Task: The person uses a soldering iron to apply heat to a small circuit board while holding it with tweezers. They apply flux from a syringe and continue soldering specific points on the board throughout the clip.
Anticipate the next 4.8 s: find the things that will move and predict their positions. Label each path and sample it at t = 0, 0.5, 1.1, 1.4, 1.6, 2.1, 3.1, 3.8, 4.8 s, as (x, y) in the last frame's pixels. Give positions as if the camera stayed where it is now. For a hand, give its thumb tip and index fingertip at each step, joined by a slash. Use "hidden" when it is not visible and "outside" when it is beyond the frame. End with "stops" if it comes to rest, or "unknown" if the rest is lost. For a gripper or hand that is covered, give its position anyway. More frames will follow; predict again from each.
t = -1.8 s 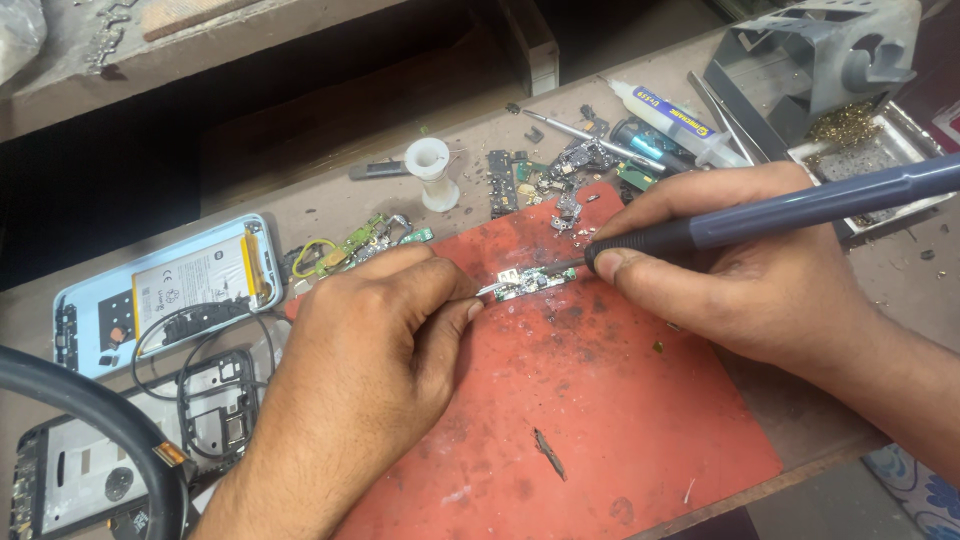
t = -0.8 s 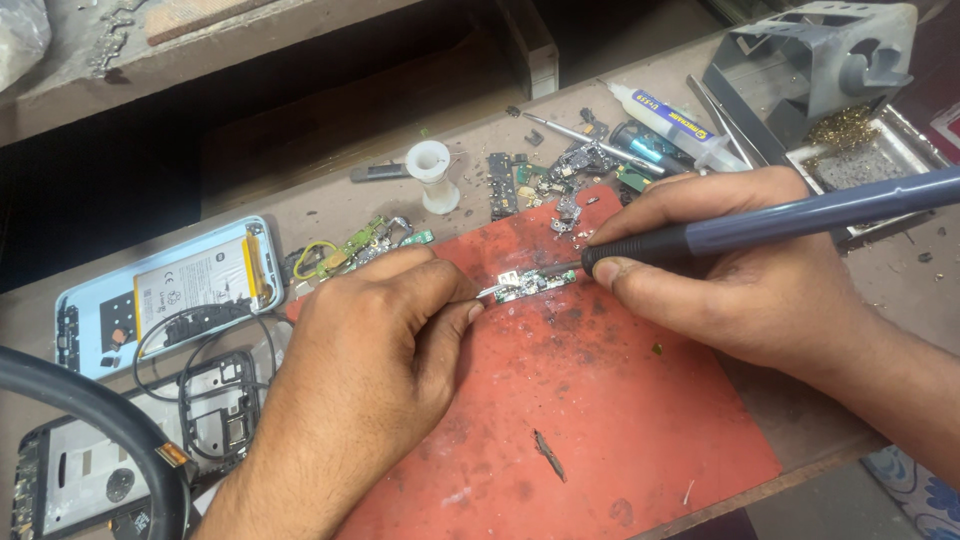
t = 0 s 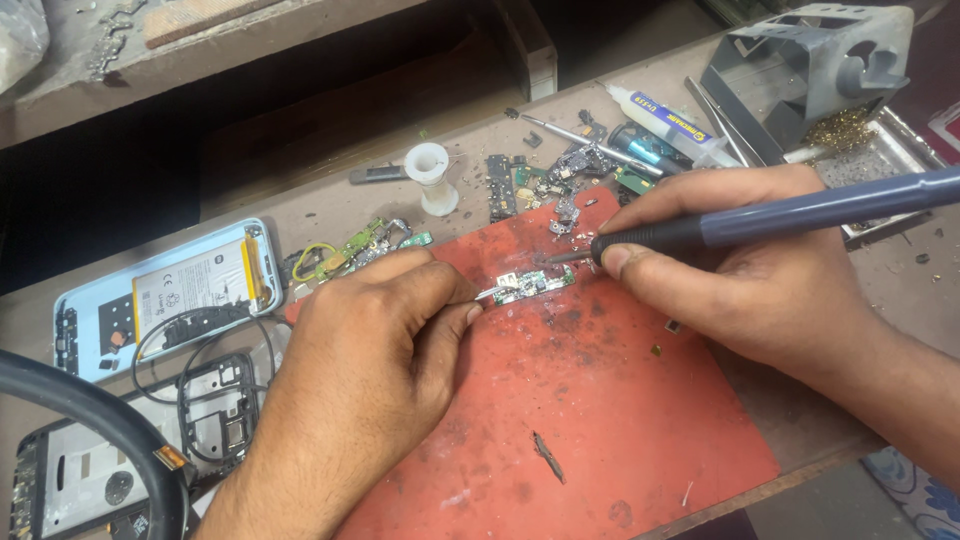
blue-handled soldering iron: (758, 224) (757, 221) (754, 220) (757, 217) (755, 215) (756, 217) (754, 215) (750, 219) (740, 237)
right hand: (622, 263)/(613, 239) (625, 267)/(612, 246) (624, 264)/(613, 246) (620, 260)/(612, 243) (618, 260)/(611, 243) (617, 259)/(613, 241) (623, 262)/(614, 249) (617, 268)/(610, 246) (610, 279)/(599, 249)

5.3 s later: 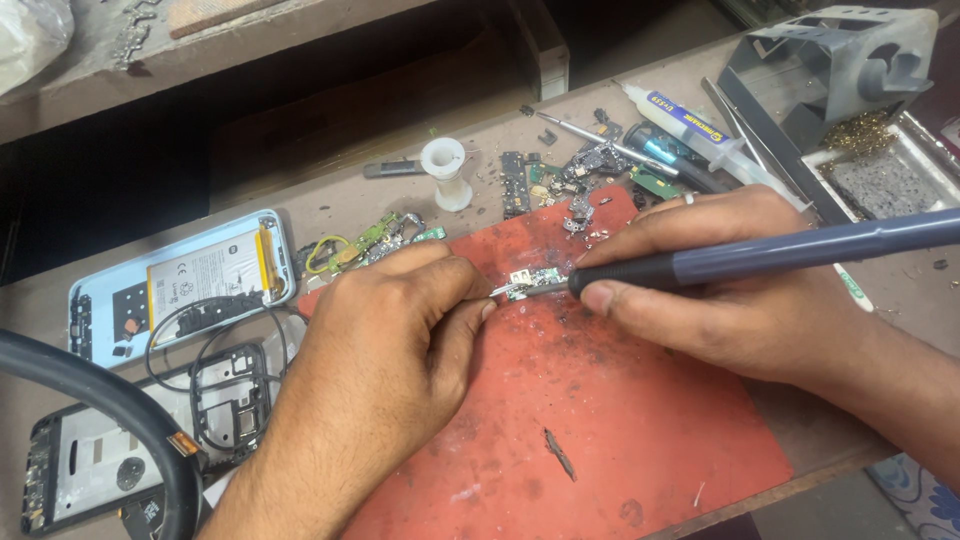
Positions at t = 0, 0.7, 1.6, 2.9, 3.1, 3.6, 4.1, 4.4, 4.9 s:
blue-handled soldering iron: (746, 256) (750, 254) (753, 243) stops
right hand: (605, 302)/(591, 270) (612, 300)/(598, 269) (617, 286)/(607, 259) (623, 288)/(611, 268) (622, 289)/(610, 269) (624, 286)/(614, 265) stops

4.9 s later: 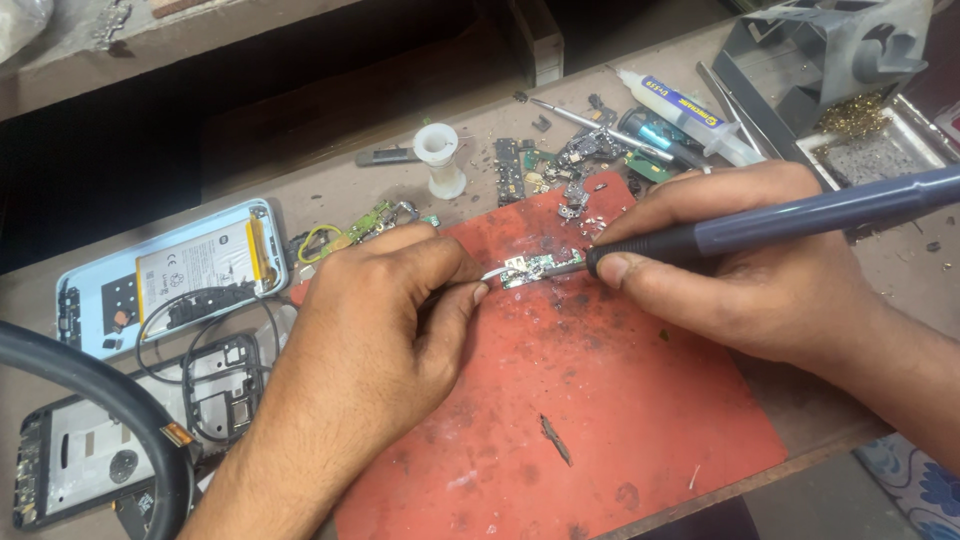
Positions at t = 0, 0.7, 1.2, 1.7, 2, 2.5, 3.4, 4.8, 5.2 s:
blue-handled soldering iron: (753, 226) (759, 266) (755, 250) (751, 238) stops

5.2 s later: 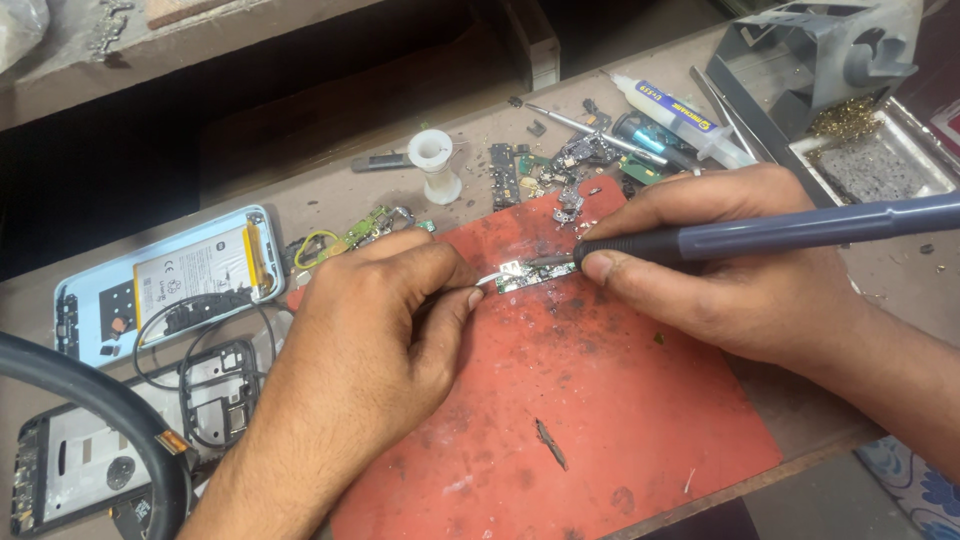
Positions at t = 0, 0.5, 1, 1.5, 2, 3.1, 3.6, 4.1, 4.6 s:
right hand: (604, 268)/(597, 246) (604, 267)/(600, 243) (608, 269)/(600, 248) (623, 257)/(621, 235) (620, 252)/(621, 235) (633, 253)/(632, 240) (633, 257)/(627, 244) stops

